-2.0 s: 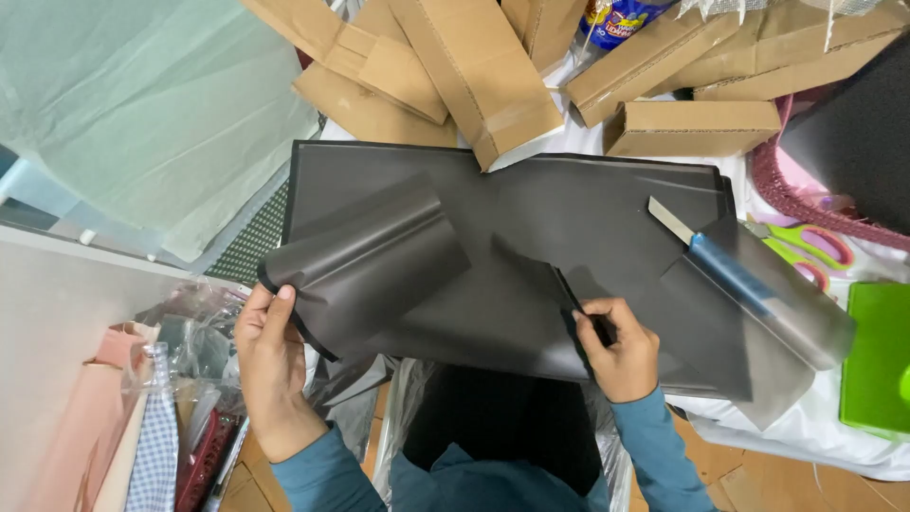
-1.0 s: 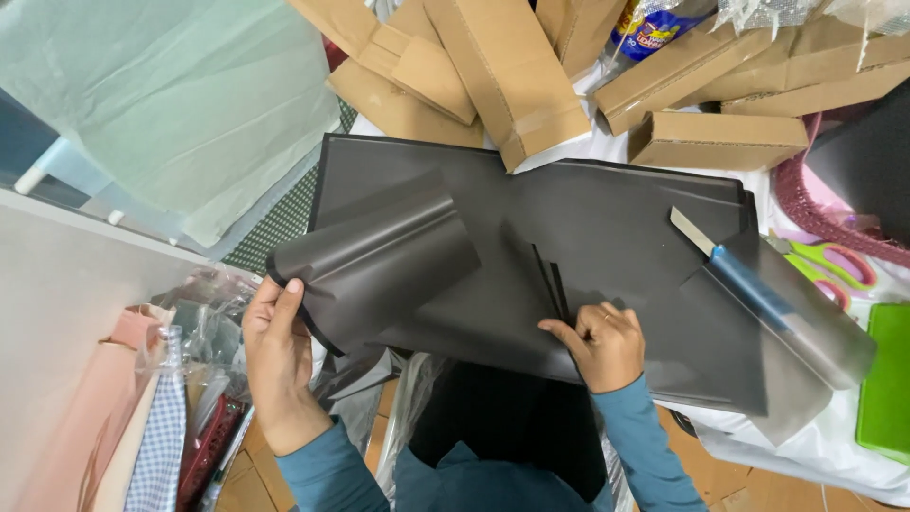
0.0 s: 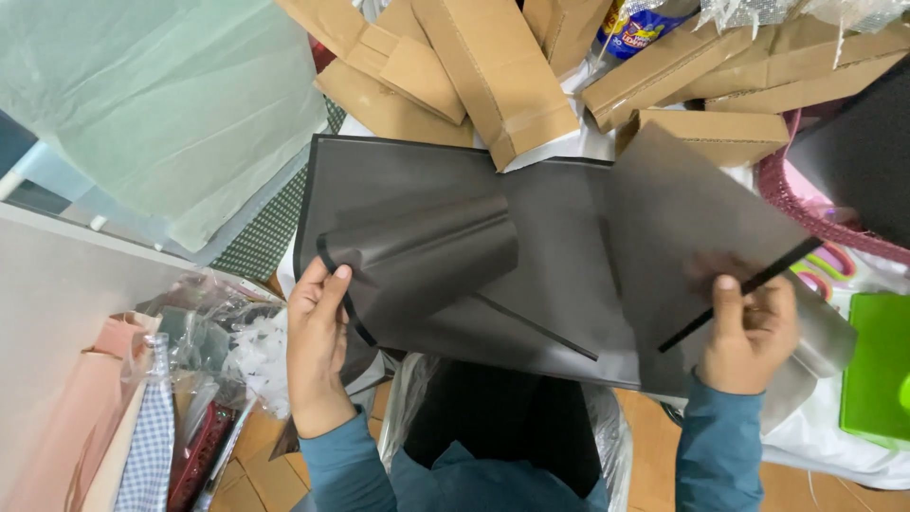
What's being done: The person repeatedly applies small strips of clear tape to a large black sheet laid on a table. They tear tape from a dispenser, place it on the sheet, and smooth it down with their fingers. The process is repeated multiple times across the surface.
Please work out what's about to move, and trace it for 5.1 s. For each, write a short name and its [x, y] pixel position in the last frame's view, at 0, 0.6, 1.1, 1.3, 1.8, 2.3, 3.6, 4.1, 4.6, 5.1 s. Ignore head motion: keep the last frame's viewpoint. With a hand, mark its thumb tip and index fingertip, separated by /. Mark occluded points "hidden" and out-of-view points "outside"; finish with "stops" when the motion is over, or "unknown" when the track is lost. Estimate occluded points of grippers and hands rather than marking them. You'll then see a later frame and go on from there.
small translucent black wrapping sheet: [419, 266] [353, 268] [396, 287] [447, 280] [554, 233] [585, 267] [555, 262] [559, 262] [572, 261] [584, 267]
small translucent black wrapping sheet: [697, 235] [555, 262] [549, 269] hidden hidden hidden hidden hidden hidden hidden
left hand: [346, 266]/[350, 237] [270, 288]/[270, 271] [347, 285]/[334, 260] [412, 276]/[405, 239] [501, 268]/[500, 227] [496, 301]/[500, 292] [445, 298]/[460, 284] [506, 309]/[511, 281] [554, 329]/[565, 287] [571, 304]/[582, 261]
right hand: [729, 279]/[742, 302] [525, 315]/[521, 284] [526, 314]/[539, 270] [547, 303]/[551, 251] [642, 273]/[650, 251] [649, 240]/[669, 193] [507, 312]/[514, 286] [534, 313]/[523, 269] [583, 306]/[578, 291] [593, 306]/[595, 282]

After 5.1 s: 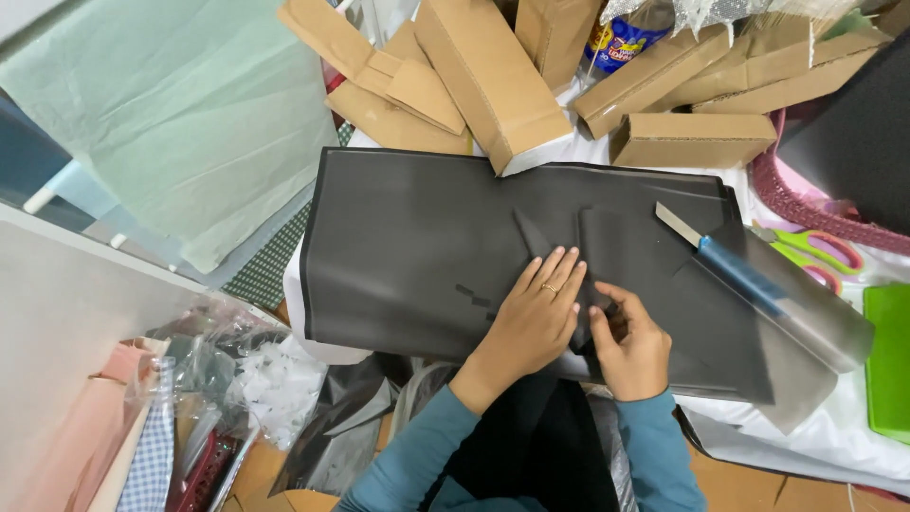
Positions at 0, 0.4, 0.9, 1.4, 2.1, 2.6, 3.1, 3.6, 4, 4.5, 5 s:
green tape dispenser: [889, 358] [889, 358] [889, 358] [889, 358] [889, 358] outside outside outside [906, 364] [889, 365] [889, 365]
left hand: [575, 306]/[584, 264] [555, 280]/[554, 244] [540, 260]/[536, 223] [562, 278]/[532, 223] [580, 304]/[533, 220] [587, 303]/[537, 220] [586, 303]/[537, 220] [581, 305]/[533, 220] stops
right hand: [597, 312]/[599, 288] [597, 315]/[600, 294] [599, 315]/[600, 294] [593, 316]/[602, 290] outside outside outside outside outside outside outside

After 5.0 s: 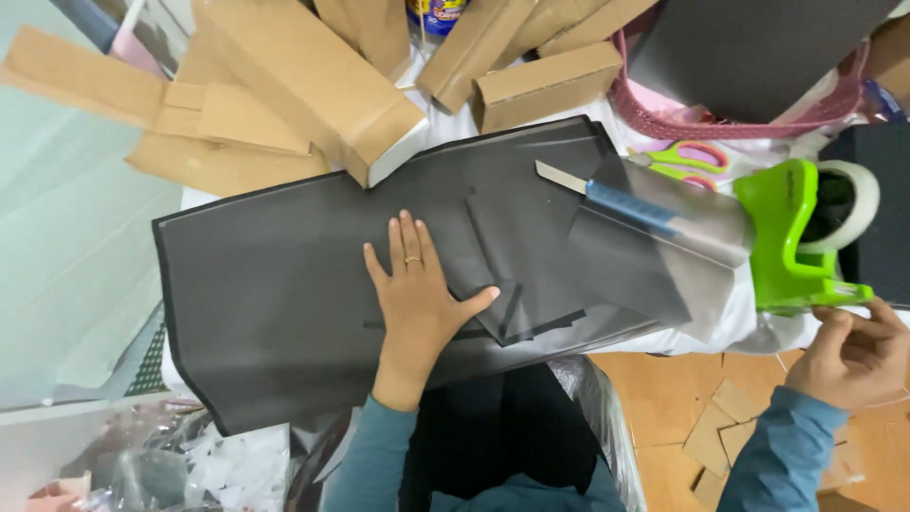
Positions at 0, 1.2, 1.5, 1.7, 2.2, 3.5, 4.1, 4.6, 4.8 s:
strip of clear tape: [829, 316] [483, 256] [484, 260] stops
right hand: [850, 312]/[846, 322] [494, 257]/[489, 219] [498, 258]/[492, 228] [498, 260]/[494, 230] [497, 263]/[524, 230] [576, 324]/[555, 293] [581, 255]/[572, 220] [523, 203]/[522, 198] [519, 255]/[516, 251]

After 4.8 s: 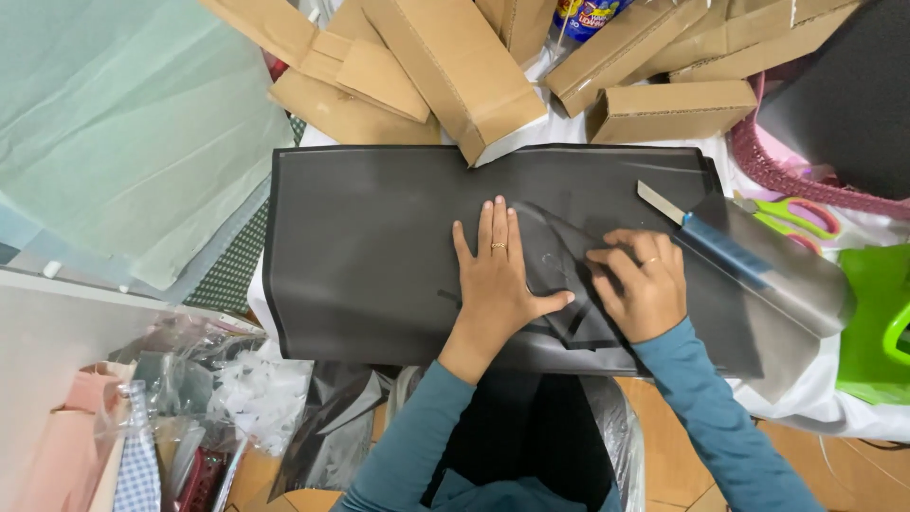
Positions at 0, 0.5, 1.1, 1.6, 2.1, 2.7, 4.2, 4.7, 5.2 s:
strip of clear tape: hidden hidden hidden hidden hidden hidden outside [818, 352] [559, 256]
left hand: [566, 300]/[511, 213] [567, 302]/[526, 213] [576, 305]/[533, 216] [566, 257]/[526, 216] [556, 255]/[523, 209] [560, 256]/[527, 210] [559, 258]/[525, 210] stops
right hand: [596, 265]/[594, 261] [602, 291]/[588, 285] [610, 297]/[597, 290] [626, 317]/[602, 304] [855, 361]/[840, 344] outside outside [831, 350]/[834, 349] [562, 260]/[561, 247]

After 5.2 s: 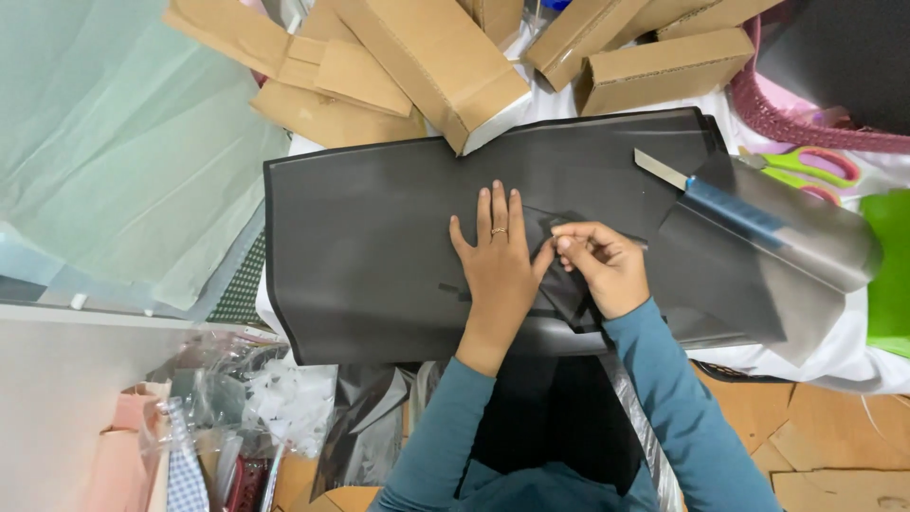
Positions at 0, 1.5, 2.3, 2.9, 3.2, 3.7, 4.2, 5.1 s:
small translucent black wrapping sheet: [564, 273] [564, 273] [588, 250] [908, 114] [828, 90] [836, 73] stops
small translucent black wrapping sheet: hidden hidden hidden [581, 248] [581, 248] [581, 248] [568, 239] [614, 291]
left hand: [551, 239]/[515, 194] [542, 234]/[515, 195] [536, 239]/[498, 175] [529, 281]/[540, 247] [474, 285]/[483, 252] [453, 278]/[460, 246] [409, 302]/[417, 266] [596, 294]/[592, 250]
right hand: [559, 240]/[557, 227] [553, 254]/[576, 201] [627, 268]/[632, 247] outside [884, 73]/[905, 30] [792, 128]/[785, 99] [589, 211]/[602, 159] [653, 234]/[650, 215]

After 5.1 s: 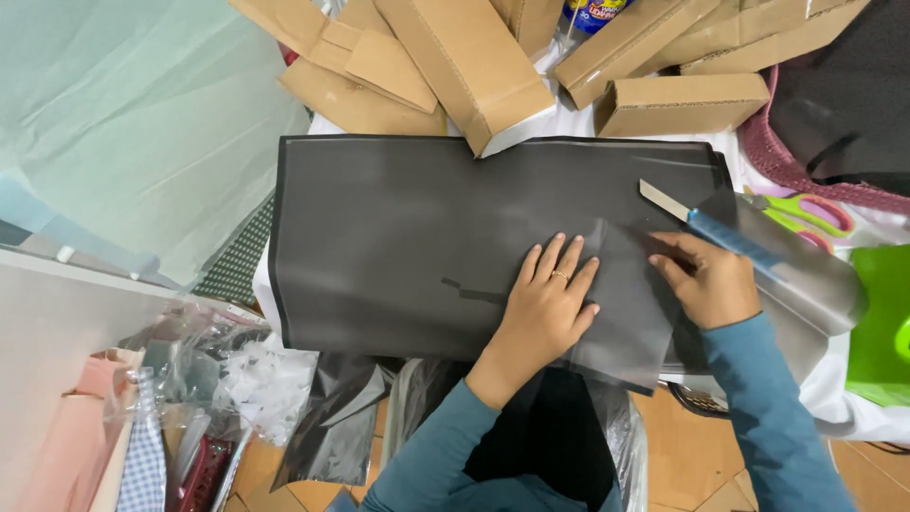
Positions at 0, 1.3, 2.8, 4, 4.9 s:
small translucent black wrapping sheet: [611, 306] [583, 290] [588, 308] stops
left hand: [594, 307]/[595, 263] [579, 273]/[566, 228] [595, 285]/[555, 208] stops
right hand: [653, 257]/[652, 238] [608, 319]/[586, 289] outside outside outside

